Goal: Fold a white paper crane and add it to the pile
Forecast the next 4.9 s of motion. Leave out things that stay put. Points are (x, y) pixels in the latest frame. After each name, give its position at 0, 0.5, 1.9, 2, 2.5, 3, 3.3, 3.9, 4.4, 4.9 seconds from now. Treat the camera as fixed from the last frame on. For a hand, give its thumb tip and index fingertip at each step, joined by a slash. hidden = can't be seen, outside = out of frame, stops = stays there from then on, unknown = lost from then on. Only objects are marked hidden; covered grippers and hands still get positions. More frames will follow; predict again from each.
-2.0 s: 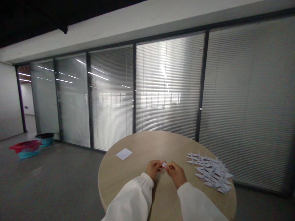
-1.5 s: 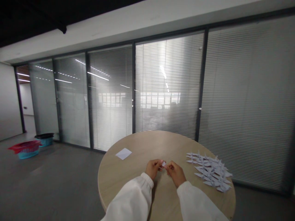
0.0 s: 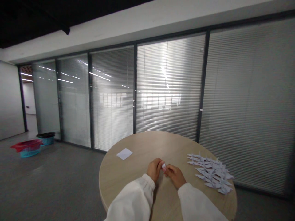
left hand: (163, 162)/(164, 167) (166, 165)/(166, 167) (165, 162)/(166, 160) (165, 163)/(165, 160) (165, 163)/(165, 160) (165, 163)/(165, 162) stops
right hand: (165, 167)/(165, 174) (166, 167)/(165, 174) (170, 164)/(169, 172) (171, 164)/(170, 172) (171, 164)/(170, 172) (169, 165)/(169, 161) (169, 165)/(168, 165) (167, 166)/(168, 166) (168, 165)/(168, 166) (169, 165)/(170, 161)

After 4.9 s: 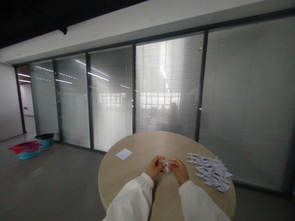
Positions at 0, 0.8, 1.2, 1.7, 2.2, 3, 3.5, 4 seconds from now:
left hand: (167, 165)/(165, 160) (166, 169)/(164, 162) (167, 173)/(166, 162) (167, 174)/(166, 164) (167, 174)/(167, 163) (168, 173)/(165, 160) (170, 174)/(167, 160) (169, 171)/(168, 161)
right hand: (168, 165)/(169, 160) (165, 168)/(164, 166) (166, 167)/(166, 168) (165, 167)/(164, 168) (166, 167)/(166, 169) (169, 163)/(167, 166) stops

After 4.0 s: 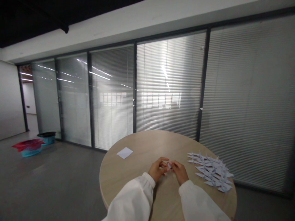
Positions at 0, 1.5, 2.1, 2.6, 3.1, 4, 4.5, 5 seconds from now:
left hand: (170, 170)/(169, 161) (169, 167)/(167, 159) (168, 167)/(166, 159) (166, 166)/(167, 160) (165, 164)/(164, 161) (164, 163)/(165, 164) (163, 159)/(164, 164) (162, 158)/(165, 162)

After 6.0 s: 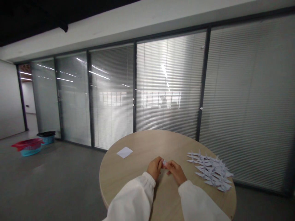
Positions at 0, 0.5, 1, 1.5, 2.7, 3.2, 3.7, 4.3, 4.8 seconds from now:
right hand: (167, 164)/(166, 167) (167, 165)/(166, 168) (165, 167)/(165, 170) (166, 166)/(165, 168) (167, 166)/(165, 171) (170, 163)/(169, 167) (172, 161)/(172, 166) (174, 160)/(175, 167) (176, 159)/(177, 165)

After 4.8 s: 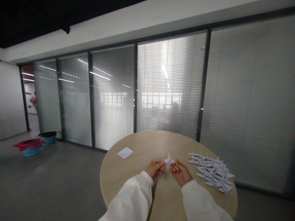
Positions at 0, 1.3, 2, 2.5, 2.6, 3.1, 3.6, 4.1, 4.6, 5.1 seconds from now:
white paper crane: (169, 160) (170, 161) (171, 161) (168, 168) (168, 168) (165, 165) (165, 168) (166, 170) stops
left hand: (164, 161)/(165, 166) (165, 161)/(167, 168) (161, 156)/(165, 161) (167, 164)/(169, 165) (168, 165)/(168, 166) (165, 163)/(165, 165) (166, 166)/(165, 168) stops
right hand: (176, 160)/(177, 166) (177, 158)/(177, 165) (175, 159)/(176, 165) (171, 162)/(170, 166) (171, 162)/(170, 167) (171, 162)/(169, 159) (169, 165)/(167, 162) (169, 167)/(167, 165) stops

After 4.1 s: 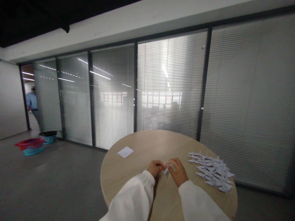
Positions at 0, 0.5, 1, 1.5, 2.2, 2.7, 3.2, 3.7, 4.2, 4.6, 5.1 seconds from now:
left hand: (167, 167)/(165, 169) (167, 166)/(165, 169) (167, 165)/(165, 169) (166, 163)/(164, 167) (165, 164)/(164, 167) (166, 166)/(165, 167) (166, 165)/(166, 167) (164, 161)/(164, 164) (166, 163)/(165, 165) (170, 168)/(168, 164) (169, 171)/(167, 158)

